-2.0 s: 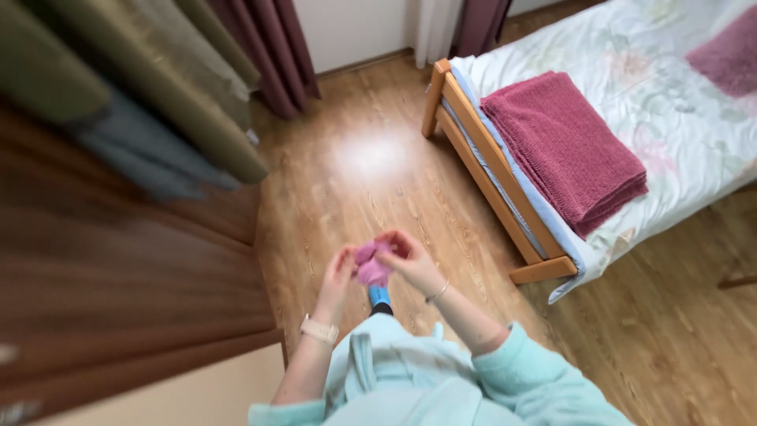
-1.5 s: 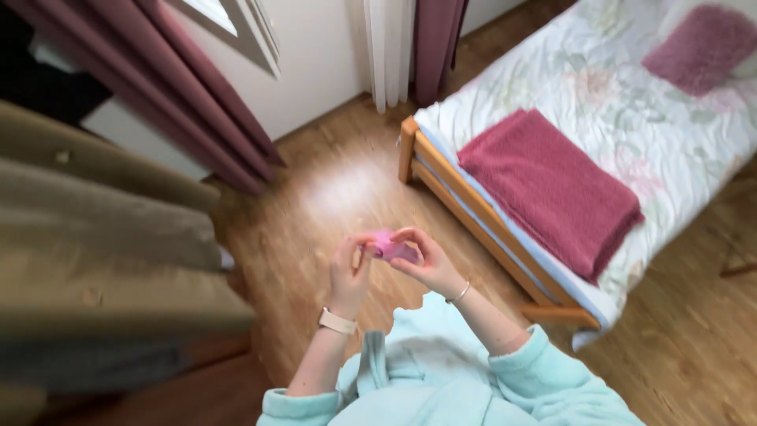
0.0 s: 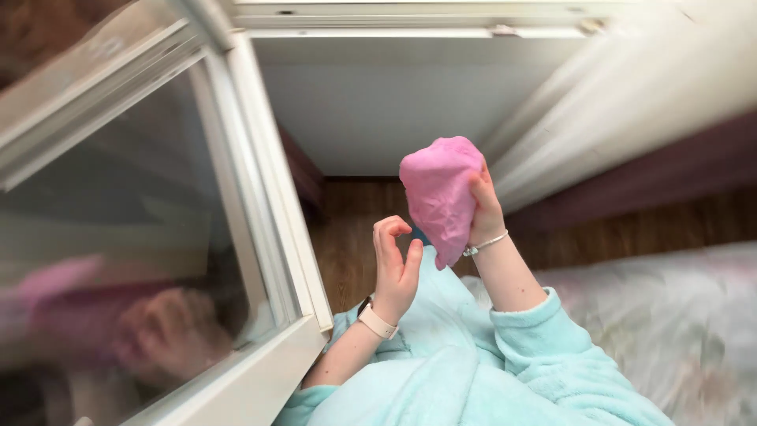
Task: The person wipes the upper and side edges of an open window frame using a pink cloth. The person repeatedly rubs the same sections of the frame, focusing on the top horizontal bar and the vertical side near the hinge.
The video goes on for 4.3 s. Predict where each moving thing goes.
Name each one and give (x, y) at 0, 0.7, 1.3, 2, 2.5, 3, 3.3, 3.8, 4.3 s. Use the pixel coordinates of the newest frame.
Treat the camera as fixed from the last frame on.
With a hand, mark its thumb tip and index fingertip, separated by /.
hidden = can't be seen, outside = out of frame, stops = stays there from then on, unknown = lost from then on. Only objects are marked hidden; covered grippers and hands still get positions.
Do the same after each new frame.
pink cloth: (442, 193) (395, 100) (289, 34) (301, 34) (287, 39) (287, 41) (308, 32) (284, 46) (342, 33)
left hand: (413, 240)/(409, 234) (371, 102)/(360, 88) (297, 70)/(297, 72) (294, 53)/(294, 56) (291, 37)/(294, 46) (296, 41)/(298, 51) (296, 37)/(298, 48) (296, 42)/(297, 50) (306, 53)/(308, 63)
right hand: (456, 172)/(455, 172) (417, 42)/(410, 40) (258, 49)/(237, 42) (272, 53)/(248, 33) (251, 53)/(229, 39) (250, 55)/(229, 40) (280, 48)/(250, 32) (247, 58)/(225, 40) (310, 51)/(286, 37)

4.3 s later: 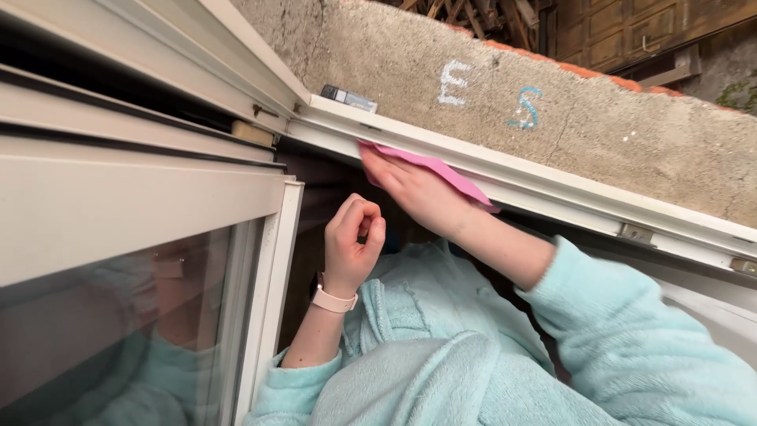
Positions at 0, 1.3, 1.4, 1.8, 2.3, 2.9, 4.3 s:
pink cloth: (433, 168) (480, 188) (452, 178) (366, 155) (364, 141) (360, 137) (468, 183)
left hand: (380, 214)/(379, 224) (380, 201)/(379, 211) (374, 201)/(373, 210) (357, 204)/(357, 213) (371, 205)/(373, 214) (377, 210)/(376, 219) (382, 203)/(380, 212)
right hand: (385, 175)/(360, 153) (439, 195)/(415, 171) (403, 184)/(379, 160) (314, 168)/(285, 139) (319, 153)/(299, 132) (313, 153)/(293, 132) (433, 192)/(411, 165)

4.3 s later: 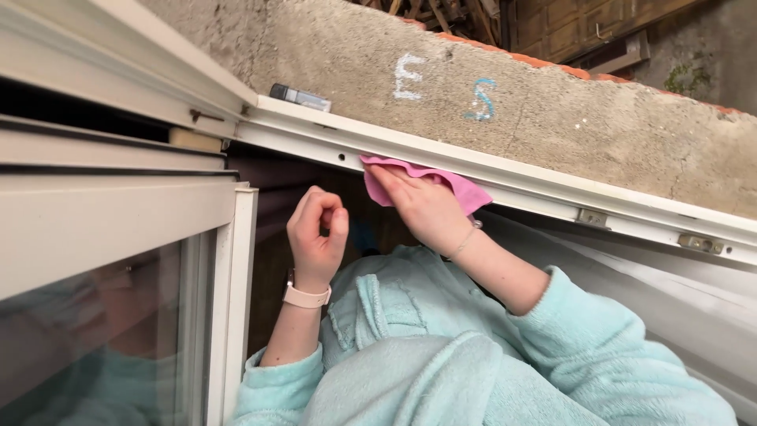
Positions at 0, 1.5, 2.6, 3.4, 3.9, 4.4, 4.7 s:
pink cloth: (431, 179) (552, 215) (568, 245) (442, 203) (448, 266) (474, 247) (506, 252)
left hand: (343, 205)/(342, 214) (431, 219)/(434, 218) (501, 221)/(503, 226) (425, 208)/(429, 211) (436, 252)/(444, 203) (463, 224)/(464, 205) (484, 246)/(490, 214)
right hand: (396, 189)/(371, 164) (538, 225)/(531, 200) (577, 235)/(598, 205) (438, 227)/(454, 177) (473, 246)/(439, 193) (498, 254)/(484, 247) (524, 286)/(520, 267)

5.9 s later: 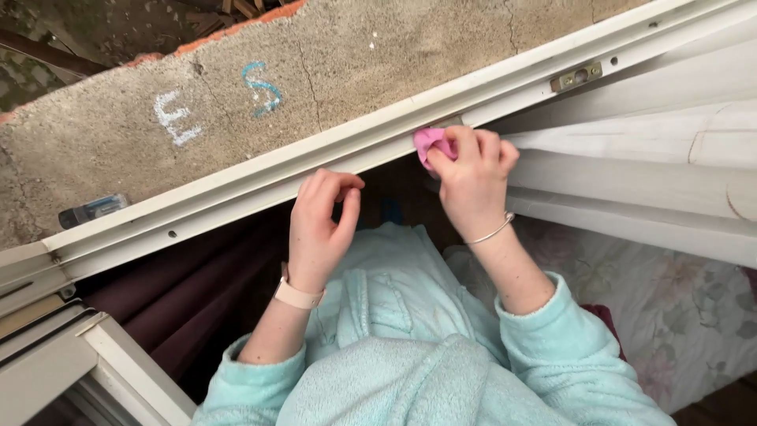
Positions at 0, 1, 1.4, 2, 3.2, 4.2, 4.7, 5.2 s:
pink cloth: (433, 146) (381, 168) (287, 207) (259, 217) (90, 274) (51, 311) (77, 286) (120, 269)
left hand: (354, 190)/(362, 187) (258, 230)/(266, 225) (220, 245)/(227, 240) (203, 257)/(212, 251) (143, 306)/(152, 297) (122, 325)/(134, 314) (118, 322)/(133, 312) (120, 318)/(133, 310)
right hand: (434, 155)/(435, 159) (376, 180)/(381, 172) (281, 217)/(286, 210) (266, 210)/(265, 206) (117, 281)/(97, 275) (70, 313)/(53, 312) (91, 285)/(70, 286) (96, 273)/(102, 272)

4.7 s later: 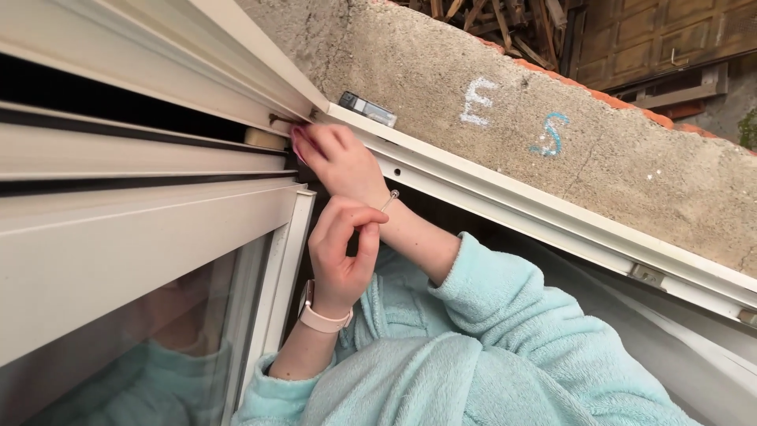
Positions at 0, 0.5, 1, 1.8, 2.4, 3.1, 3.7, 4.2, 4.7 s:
pink cloth: (298, 142) (340, 159) (382, 176) (303, 150) (304, 153) (398, 183) (580, 258) (586, 250) (602, 267)
left hand: (371, 216)/(384, 218) (374, 215)/(386, 217) (371, 220)/(385, 223) (381, 224)/(394, 229) (373, 222)/(386, 224) (412, 224)/(424, 231) (468, 223)/(477, 233) (522, 244)/(529, 254) (521, 233)/(530, 245)
right hand: (304, 149)/(296, 138) (315, 144)/(312, 145) (390, 183)/(391, 175) (306, 141)/(307, 135) (311, 144)/(307, 142) (406, 189)/(404, 178) (583, 273)/(586, 254) (599, 261)/(606, 260) (598, 262)/(611, 266)

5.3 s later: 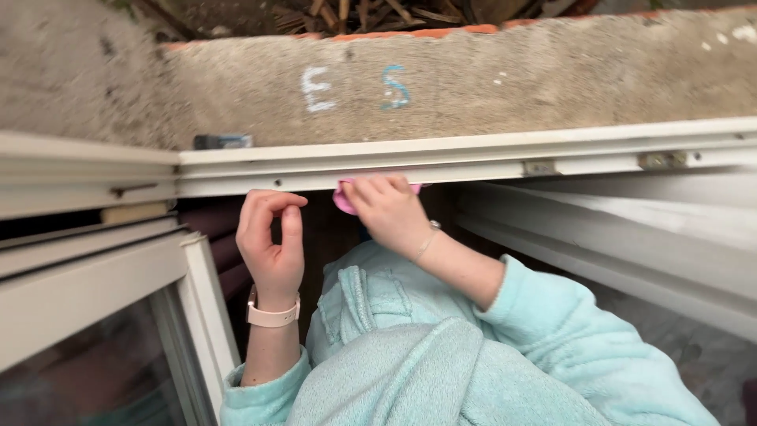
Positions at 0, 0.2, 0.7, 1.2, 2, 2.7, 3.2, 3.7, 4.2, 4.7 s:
pink cloth: (347, 198) (284, 200) (194, 203) (239, 215) (451, 218) (519, 175) (476, 175) (362, 172) (341, 168) (461, 176)
left hand: (289, 202)/(303, 204) (256, 227)/(274, 230) (263, 262)/(278, 262) (224, 279)/(214, 256) (438, 241)/(444, 212) (367, 195)/(385, 191) (361, 201)/(377, 195) (334, 209)/(351, 206) (324, 209)/(338, 206) (319, 203)/(335, 203)
right hand: (358, 201)/(345, 187) (293, 196)/(288, 190) (200, 196)/(196, 188) (272, 219)/(218, 198) (453, 245)/(435, 234) (491, 183)/(491, 173) (465, 195)/(453, 182) (351, 199)/(344, 194) (328, 193)/(320, 191) (454, 190)/(438, 187)

